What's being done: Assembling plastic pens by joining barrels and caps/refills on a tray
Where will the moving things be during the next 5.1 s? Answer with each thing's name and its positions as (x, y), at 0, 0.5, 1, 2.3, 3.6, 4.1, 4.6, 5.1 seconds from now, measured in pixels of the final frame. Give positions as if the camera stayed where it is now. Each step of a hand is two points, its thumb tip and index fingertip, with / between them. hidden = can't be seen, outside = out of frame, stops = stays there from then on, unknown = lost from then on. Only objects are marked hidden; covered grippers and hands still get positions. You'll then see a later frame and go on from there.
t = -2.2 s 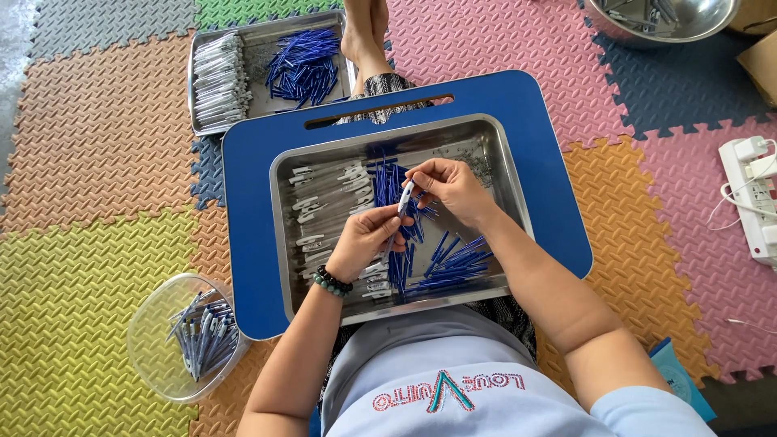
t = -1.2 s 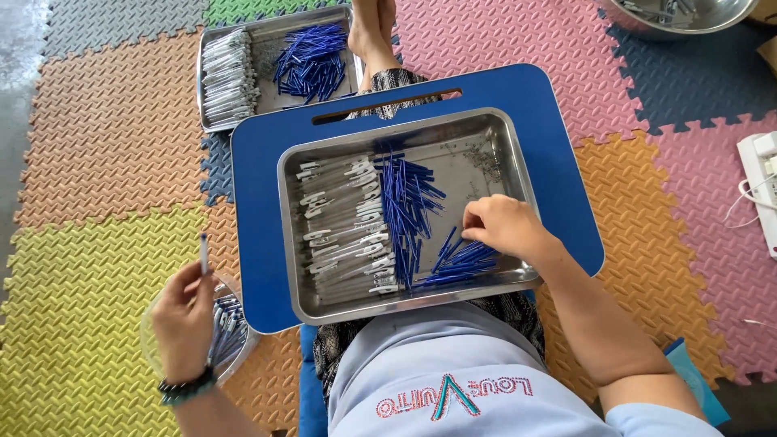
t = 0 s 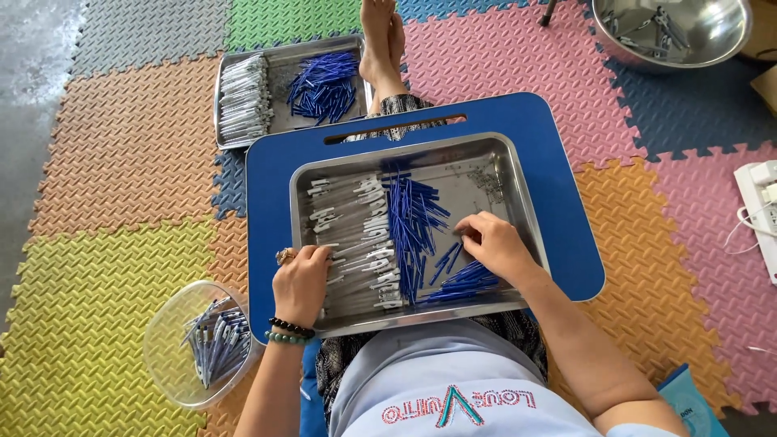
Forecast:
clear pen barrel with white clip: hidden (346, 249) (367, 249) (415, 271) (415, 274) (419, 272) (412, 272) (390, 265)
thin blue ink refill: hidden hidden hidden hidden (458, 227) (445, 240) hidden hidden
left hand: (331, 259)/(327, 255) (330, 259)/(330, 247) (350, 240)/(351, 233) (419, 273)/(426, 256) (420, 278)/(420, 260) (422, 278)/(421, 259) (410, 270)/(414, 249) (382, 257)/(383, 236)
right hand: (465, 241)/(458, 232) (468, 236)/(461, 227) (470, 234)/(459, 225) (425, 271)/(420, 266) (491, 206)/(490, 205) (468, 215)/(468, 210) (415, 230)/(409, 224) (427, 272)/(427, 270)

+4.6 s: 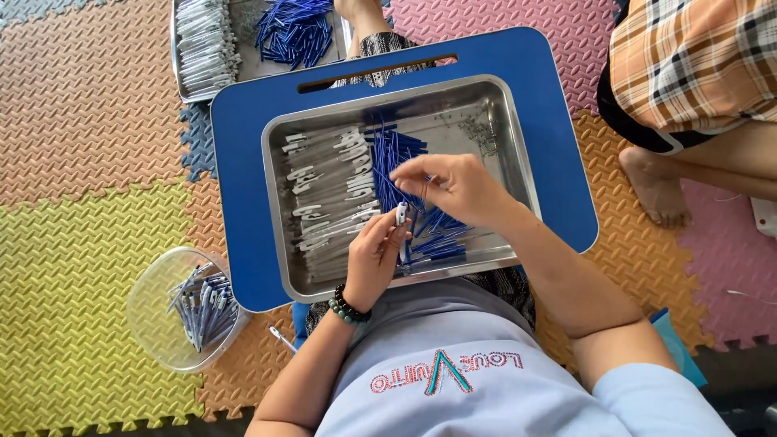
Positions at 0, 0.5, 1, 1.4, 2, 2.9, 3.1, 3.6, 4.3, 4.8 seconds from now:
clear pen barrel with white clip: (402, 228) (378, 222) (394, 219) (393, 213) (403, 220) (405, 212) (404, 218) (402, 219) hidden hidden
blue pen plunger: hidden hidden (412, 164) (414, 174) (420, 178) (420, 181) (418, 187) hidden hidden hidden
left hand: (400, 226)/(403, 204) (370, 214)/(370, 191) (394, 221)/(391, 197) (394, 216)/(391, 189) (401, 228)/(405, 202) (396, 233)/(400, 215) (399, 237)/(400, 220) (398, 238)/(400, 224) (203, 248)/(194, 239) (355, 233)/(356, 226)
right hand: (404, 183)/(397, 177) (418, 227)/(418, 225) (422, 200)/(412, 166) (421, 179)/(416, 168) (419, 182)/(420, 159) (422, 170)/(421, 175) (417, 177)/(419, 183) (418, 176)/(415, 185) (469, 172)/(469, 168) (465, 166)/(469, 161)

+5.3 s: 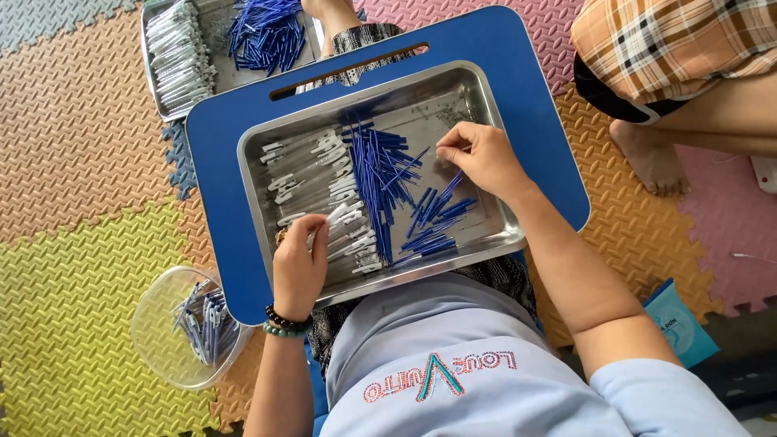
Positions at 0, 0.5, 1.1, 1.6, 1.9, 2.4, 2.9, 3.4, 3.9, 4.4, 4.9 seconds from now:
clear pen barrel with white clip: (325, 222) (357, 206) (370, 206) (391, 208) (391, 215) (378, 218) (373, 236) (384, 238) (387, 237) (373, 236) (375, 234)
thin blue ink refill: hidden hidden hidden hidden hidden hidden hidden (381, 187) (379, 205) hidden hidden
tiny metal spring: (438, 152) (436, 145) (395, 200) (391, 182) hidden hidden hidden hidden hidden hidden hidden
left hand: (324, 225)/(325, 219) (357, 217)/(361, 201) (393, 209)/(388, 206) (387, 212)/(405, 197) (386, 220)/(402, 203) (372, 223)/(387, 202) (365, 235)/(368, 220) (382, 238)/(382, 222) (386, 238)/(385, 224) (373, 236)/(361, 213) (375, 236)/(364, 209)
right hand: (440, 153)/(440, 149) (435, 140)/(432, 135) (405, 198)/(395, 193) (394, 182)/(394, 171) (393, 185)/(393, 176) (384, 199)/(379, 197) (388, 169)/(391, 172) (384, 177)/(383, 169) (384, 213)/(372, 181) (424, 197)/(423, 188) (418, 220)/(423, 218)

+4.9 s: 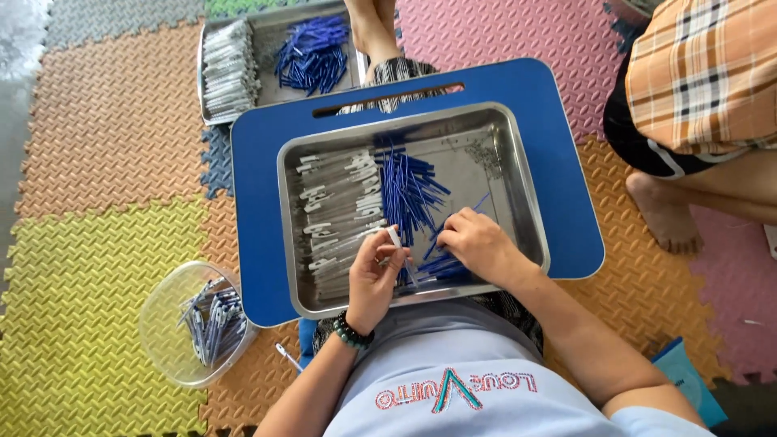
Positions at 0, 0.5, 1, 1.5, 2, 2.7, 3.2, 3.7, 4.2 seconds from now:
clear pen barrel with white clip: (401, 249) (412, 255) stops
blue pen plunger: hidden (422, 232) (427, 241) (435, 237) (423, 239) (421, 211) (428, 212) (426, 214) (427, 221)
left hand: (400, 250)/(394, 223) (412, 260)/(410, 230) (417, 265)/(416, 238) (418, 266)/(420, 241) (419, 266)/(423, 245) (414, 256)/(417, 232) (413, 265)/(417, 240) (410, 264)/(416, 241) (411, 267)/(418, 247)
right hand: (440, 242)/(445, 241) (426, 237)/(423, 233) (427, 247)/(424, 241) (425, 246)/(428, 223) (421, 250)/(410, 221) (420, 208)/(420, 196) (431, 194)/(431, 194) (427, 203)/(426, 209) (427, 218)/(427, 223)

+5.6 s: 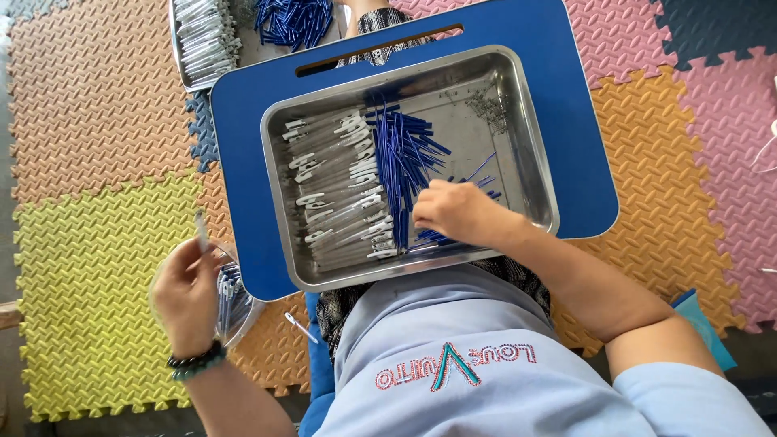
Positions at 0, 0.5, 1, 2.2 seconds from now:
clear pen barrel with white clip: hidden (338, 214) (354, 215) (315, 266)
left hand: (207, 254)/(201, 240) (317, 226)/(321, 213) (361, 218)/(359, 205) (323, 278)/(317, 265)
right hand: (416, 222)/(421, 218) (417, 225)/(422, 221) (413, 194)/(411, 186) (339, 264)/(329, 249)

